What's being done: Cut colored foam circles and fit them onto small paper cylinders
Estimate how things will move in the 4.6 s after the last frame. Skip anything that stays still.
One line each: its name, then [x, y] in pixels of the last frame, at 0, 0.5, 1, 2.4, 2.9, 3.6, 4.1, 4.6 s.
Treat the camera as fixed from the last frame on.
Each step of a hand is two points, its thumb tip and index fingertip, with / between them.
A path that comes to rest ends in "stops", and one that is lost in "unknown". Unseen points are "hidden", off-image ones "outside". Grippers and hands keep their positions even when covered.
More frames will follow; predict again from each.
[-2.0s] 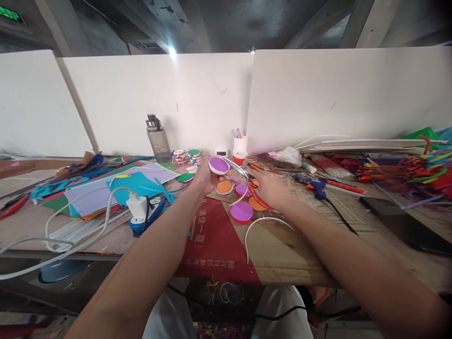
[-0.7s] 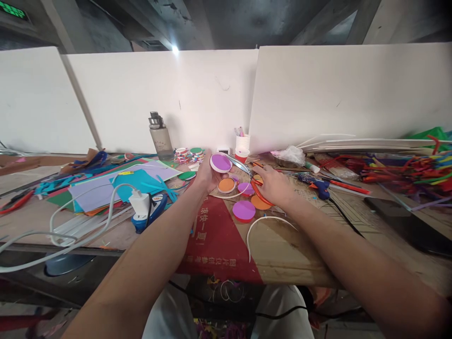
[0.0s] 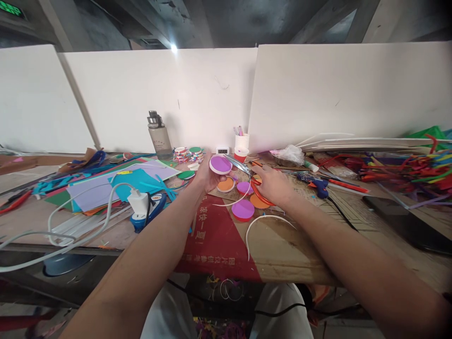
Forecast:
scissors with red and yellow handles: [251, 174] [252, 171] [251, 172] [279, 172] [281, 177] hidden hidden [290, 184]
short curved white strip: [248, 190] [248, 187] [247, 187] [238, 195] [238, 195] [256, 172] hidden hidden
left hand: [210, 148]/[230, 157] [220, 150]/[230, 158] [212, 148]/[228, 160] [222, 155]/[229, 152] [230, 161]/[229, 156] [224, 166]/[225, 161] stops
right hand: [257, 180]/[249, 167] [255, 180]/[250, 166] [257, 181]/[249, 168] [277, 175]/[281, 174] [280, 177]/[280, 173] [265, 182]/[266, 185] [265, 185]/[265, 185] [288, 191]/[285, 192]

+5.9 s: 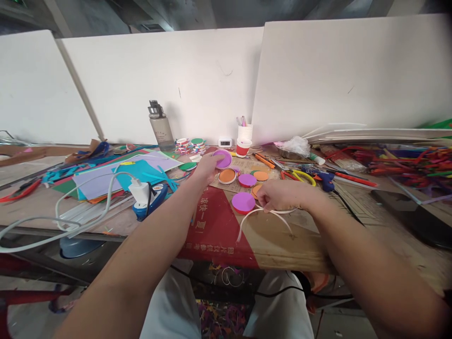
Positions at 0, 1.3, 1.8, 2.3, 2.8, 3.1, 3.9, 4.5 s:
scissors with red and yellow handles: [290, 174] [290, 174] [290, 174] [290, 174] [290, 174] [287, 173] [275, 169] [264, 166]
purple foam disc with white rim: [222, 159] [235, 184] [233, 192] stops
purple foam disc with red rim: [243, 202] [256, 173] [259, 159] [248, 162] [222, 146] [224, 151] [231, 155] [237, 151]
long curved white strip: [258, 209] [245, 257] [245, 257] [245, 257] [239, 292] hidden hidden hidden
left hand: [226, 157]/[226, 154] [242, 178]/[241, 178] [251, 159]/[252, 162] [250, 157]/[259, 156] [209, 129]/[224, 134] [218, 142]/[226, 138] [225, 145]/[231, 147] [232, 142]/[233, 145]
right hand: [269, 211]/[268, 211] [254, 165]/[252, 175] [265, 152]/[261, 159] [252, 157]/[247, 167] [267, 302]/[257, 295] [282, 167]/[284, 169] unknown

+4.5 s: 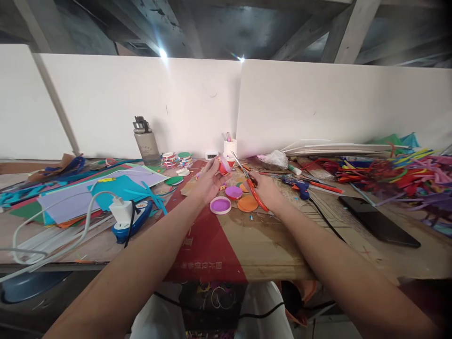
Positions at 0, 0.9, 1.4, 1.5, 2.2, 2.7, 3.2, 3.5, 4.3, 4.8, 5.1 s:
purple foam disc with red rim: [224, 166] [223, 165] [218, 165] [217, 166] [218, 169] [218, 168] [217, 169] [214, 170] [216, 171] [213, 169] [217, 173]
left hand: [219, 158]/[220, 161] [217, 158]/[223, 160] [208, 153]/[221, 161] [206, 153]/[221, 162] [208, 156]/[225, 164] [206, 154]/[221, 160] [207, 154]/[225, 166] [205, 154]/[219, 168] [203, 152]/[222, 169] [205, 155]/[220, 166] [209, 156]/[224, 170]

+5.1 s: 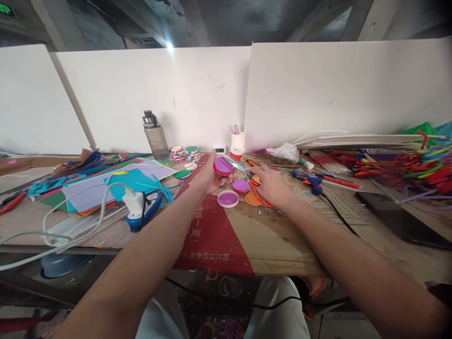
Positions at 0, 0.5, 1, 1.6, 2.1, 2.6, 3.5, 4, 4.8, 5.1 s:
left hand: [216, 148]/[231, 163] [205, 144]/[226, 157] [213, 147]/[231, 162] stops

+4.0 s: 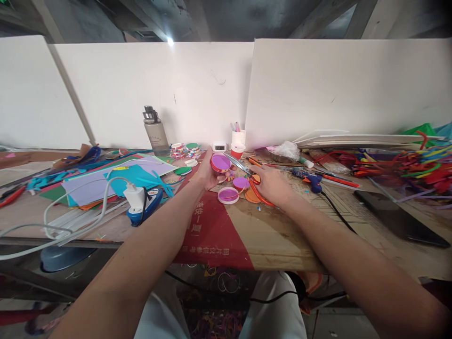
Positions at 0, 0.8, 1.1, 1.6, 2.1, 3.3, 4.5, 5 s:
scissors with red and yellow handles: [251, 173] [250, 174] [250, 175] [247, 193] [274, 170] [281, 177] stops
purple foam disc with white rim: [228, 195] [228, 195] [228, 195] [228, 195] [228, 195] [231, 196] [222, 160] [242, 184]
purple foam disc with red rim: [220, 162] [220, 164] [219, 162] [220, 157] [233, 181] [230, 192] [221, 156] [242, 181]
left hand: [211, 145]/[229, 160] [213, 143]/[227, 160] [211, 143]/[228, 160] [216, 147]/[223, 150] [234, 191]/[242, 179] [230, 208]/[240, 192] [230, 157]/[224, 155] [254, 187]/[248, 175]
right hand: [253, 180]/[247, 168] [256, 179]/[249, 168] [255, 179]/[247, 168] [246, 193]/[235, 189] [271, 170]/[272, 168] [249, 199]/[248, 200] [236, 230]/[228, 242] [241, 195]/[236, 178]

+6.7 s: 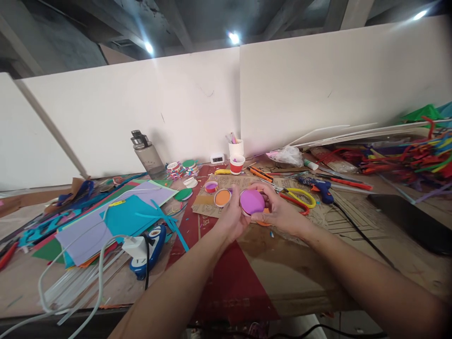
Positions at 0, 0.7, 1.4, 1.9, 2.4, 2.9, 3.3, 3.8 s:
purple foam disc with white rim: [252, 206] [250, 199] [252, 199] [231, 192] [233, 193] [238, 196] [245, 202] [247, 204]
purple foam disc with red rim: [252, 201] [252, 200] [253, 204] [260, 213] [249, 240] stops
pale lavender foam circle: hidden hidden hidden hidden hidden [270, 195] [263, 195] [254, 200]
left hand: [237, 183]/[256, 188] [241, 182]/[257, 187] [241, 183]/[254, 190] [221, 178]/[238, 186] [220, 177]/[239, 185] [227, 179]/[245, 188] [246, 186]/[251, 193] [240, 183]/[257, 193]
right hand: [249, 217]/[247, 193] [249, 210]/[249, 185] [252, 207]/[251, 185] [257, 210]/[259, 207] [260, 225]/[262, 212] [273, 192]/[273, 201] [266, 190]/[261, 188] [263, 193]/[252, 187]

